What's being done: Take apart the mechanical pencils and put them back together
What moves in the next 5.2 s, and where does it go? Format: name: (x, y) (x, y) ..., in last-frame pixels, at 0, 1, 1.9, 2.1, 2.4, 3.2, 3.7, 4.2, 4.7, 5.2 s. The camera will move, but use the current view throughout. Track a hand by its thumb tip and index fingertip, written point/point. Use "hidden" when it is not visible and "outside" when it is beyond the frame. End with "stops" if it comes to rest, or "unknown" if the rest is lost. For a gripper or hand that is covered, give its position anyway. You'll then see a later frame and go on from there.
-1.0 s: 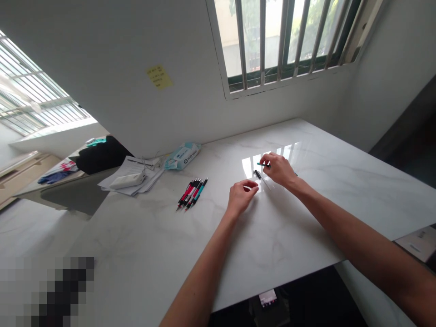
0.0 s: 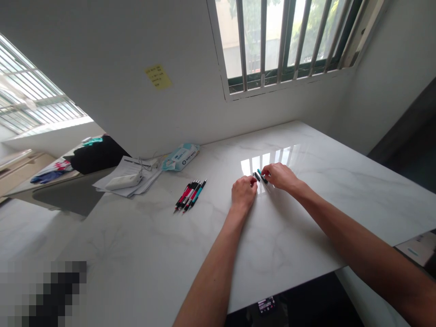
teal mechanical pencil: (198, 193) (198, 193) (185, 193) (187, 190) (211, 183) (222, 191) (225, 190) (226, 189) (226, 189) (221, 186)
left hand: (255, 183)/(258, 183) (252, 181)/(253, 174) (186, 195)/(185, 192) (189, 189)/(189, 187) (214, 182)/(216, 178) (232, 187)/(232, 190) (230, 186)/(232, 193) (229, 185)/(232, 193) (229, 185)/(231, 194) (222, 182)/(227, 190)
right hand: (268, 176)/(263, 176) (263, 177)/(263, 178) (259, 177)/(256, 179) (258, 177)/(256, 179) (247, 180)/(254, 185) (233, 176)/(247, 185) (232, 181)/(241, 186) (232, 183)/(232, 184) (231, 182)/(234, 186) (246, 166)/(244, 167)

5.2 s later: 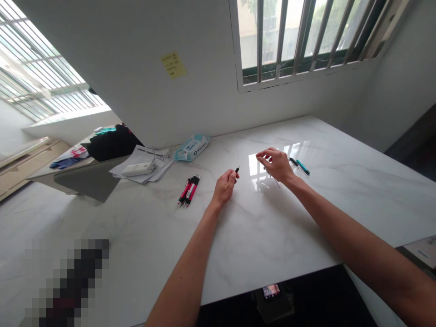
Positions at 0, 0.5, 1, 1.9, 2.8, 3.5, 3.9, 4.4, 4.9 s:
teal mechanical pencil: (234, 174) (236, 175) (237, 172) (242, 178) (241, 179) (241, 185) (240, 185) (240, 184) (239, 182)
left hand: (235, 172)/(239, 180) (239, 175)/(242, 178) (240, 172)/(242, 173) (248, 176)/(249, 182) (248, 175)/(248, 183) (246, 173)/(247, 182) (245, 173)/(247, 179) (246, 174)/(249, 178) (246, 174)/(246, 181)
right hand: (259, 157)/(256, 157) (255, 170)/(252, 171) (245, 173)/(252, 176) (243, 168)/(257, 175) (241, 170)/(252, 178) (242, 169)/(249, 174) (242, 170)/(246, 172) (244, 171)/(242, 161) (245, 170)/(241, 160)

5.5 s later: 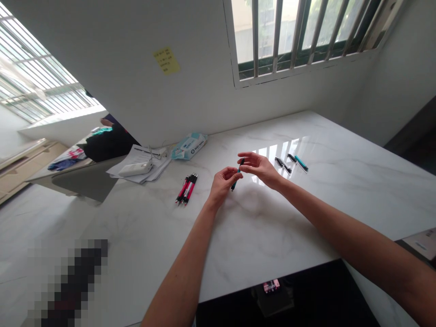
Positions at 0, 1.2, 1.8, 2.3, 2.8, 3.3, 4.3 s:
teal mechanical pencil: (236, 179) (240, 182) (242, 183) (244, 183) (233, 176) (238, 186) (242, 175)
black pencil grip section: (242, 163) (243, 163) (244, 154) (252, 146) (255, 157) (257, 167) (255, 170)
thin white lead tube: hidden hidden (243, 167) (263, 197) (263, 197) (263, 197) (268, 187)
left hand: (243, 174)/(239, 173) (244, 175)/(243, 174) (244, 174)/(243, 174) (248, 176)/(246, 175) (242, 177)/(243, 177) (249, 191)/(249, 188) (246, 178)/(245, 178)
right hand: (241, 169)/(238, 157) (240, 170)/(239, 156) (246, 158)/(244, 147) (253, 150)/(254, 142) (255, 162)/(251, 151) (259, 170)/(252, 163) (277, 195)/(271, 194)

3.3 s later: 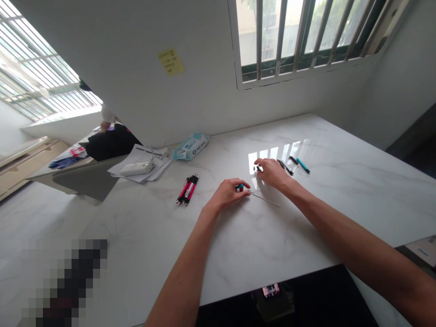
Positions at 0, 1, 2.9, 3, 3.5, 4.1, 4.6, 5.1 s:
teal mechanical pencil: (240, 187) (244, 177) (233, 168) (235, 167) (245, 172) (245, 165) (254, 162) (256, 155)
thin white lead tube: (266, 200) (270, 190) hidden hidden hidden (264, 183) stops
left hand: (251, 193)/(251, 190) (248, 180)/(247, 180) (238, 167)/(241, 162) (239, 167)/(241, 161) (238, 162)/(234, 165) (236, 164)/(235, 165) (249, 170)/(247, 169) (245, 172)/(243, 169)
right hand: (261, 171)/(254, 164) (279, 198)/(273, 196) (249, 171)/(245, 169) (247, 171)/(245, 169) (247, 177)/(248, 173) (252, 165)/(253, 164) (258, 156)/(257, 155) (261, 159)/(262, 160)

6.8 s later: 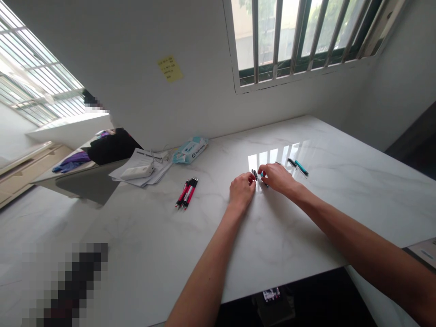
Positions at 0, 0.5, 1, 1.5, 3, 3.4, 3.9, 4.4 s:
mechanical pencil with black grip: hidden hidden hidden hidden hidden (202, 183) (194, 184) (208, 176)
left hand: (254, 182)/(256, 181) (254, 185)/(254, 183) (255, 184)/(256, 184) (225, 178)/(227, 178) (205, 185)/(211, 179) (202, 185)/(204, 181) (196, 188)/(197, 182) (211, 177)/(213, 170)
right hand: (264, 177)/(259, 174) (262, 172)/(257, 172) (265, 175)/(260, 175) (259, 174)/(256, 175) (253, 182)/(248, 183) (253, 182)/(248, 183) (253, 182)/(248, 183) (247, 182)/(249, 184)

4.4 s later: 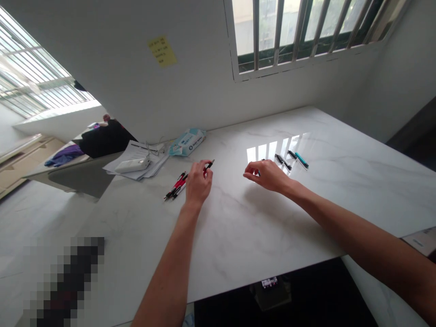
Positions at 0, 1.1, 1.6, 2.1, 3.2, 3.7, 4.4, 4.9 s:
mechanical pencil with black grip: (206, 168) (240, 174) (240, 174) (241, 174) (239, 173) (241, 173) (235, 170) (224, 166)
left hand: (208, 169)/(211, 162) (245, 176)/(247, 174) (245, 175)/(248, 174) (245, 175)/(248, 175) (241, 172)/(244, 174) (242, 173)/(246, 176) (235, 169)/(240, 173) (225, 167)/(230, 169)
right hand: (246, 174)/(247, 176) (243, 167)/(259, 176) (244, 166)/(260, 174) (244, 165)/(259, 174) (244, 167)/(247, 168) (245, 168)/(245, 168) (250, 159)/(252, 154) (247, 165)/(244, 162)

